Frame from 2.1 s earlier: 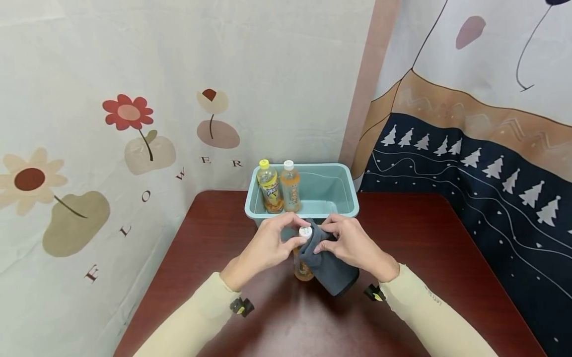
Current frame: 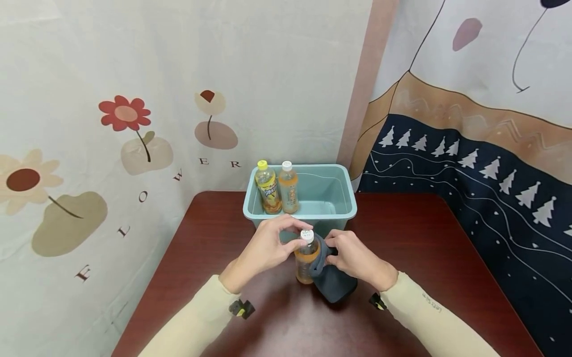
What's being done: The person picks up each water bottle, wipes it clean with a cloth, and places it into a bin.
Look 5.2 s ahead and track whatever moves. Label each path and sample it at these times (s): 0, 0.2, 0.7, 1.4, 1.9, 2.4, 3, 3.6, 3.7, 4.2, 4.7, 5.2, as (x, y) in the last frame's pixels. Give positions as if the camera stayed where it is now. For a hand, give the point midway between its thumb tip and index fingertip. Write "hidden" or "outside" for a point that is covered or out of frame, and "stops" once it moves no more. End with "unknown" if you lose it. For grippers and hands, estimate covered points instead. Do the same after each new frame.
dark grey cloth: (332, 275) (332, 281) (334, 290) (333, 283) (335, 267) (331, 266) (333, 269) (333, 291) (333, 291) (333, 281) (330, 265) (327, 268)
right hand: (312, 258) (314, 262) (319, 270) (312, 260) (310, 248) (306, 247) (311, 253) (313, 274) (312, 273) (311, 260) (306, 246) (306, 251)

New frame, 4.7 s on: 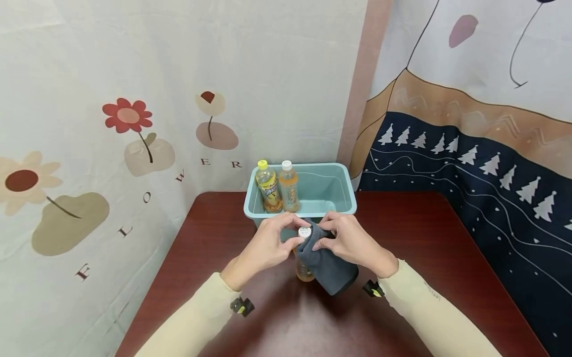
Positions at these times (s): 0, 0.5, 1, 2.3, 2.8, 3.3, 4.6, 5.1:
clear bottle with white cap and orange label: (304, 257) (303, 256) (305, 256) (304, 254) (304, 255) (303, 255) (303, 170) (310, 181)
dark grey cloth: (328, 262) (326, 264) (328, 270) (332, 287) (333, 267) (327, 259) (347, 262) (356, 263)
left hand: (299, 235) (299, 235) (300, 234) (300, 233) (299, 234) (298, 232) (283, 138) (304, 158)
right hand: (304, 243) (305, 248) (309, 252) (315, 265) (309, 250) (304, 239) (330, 245) (340, 244)

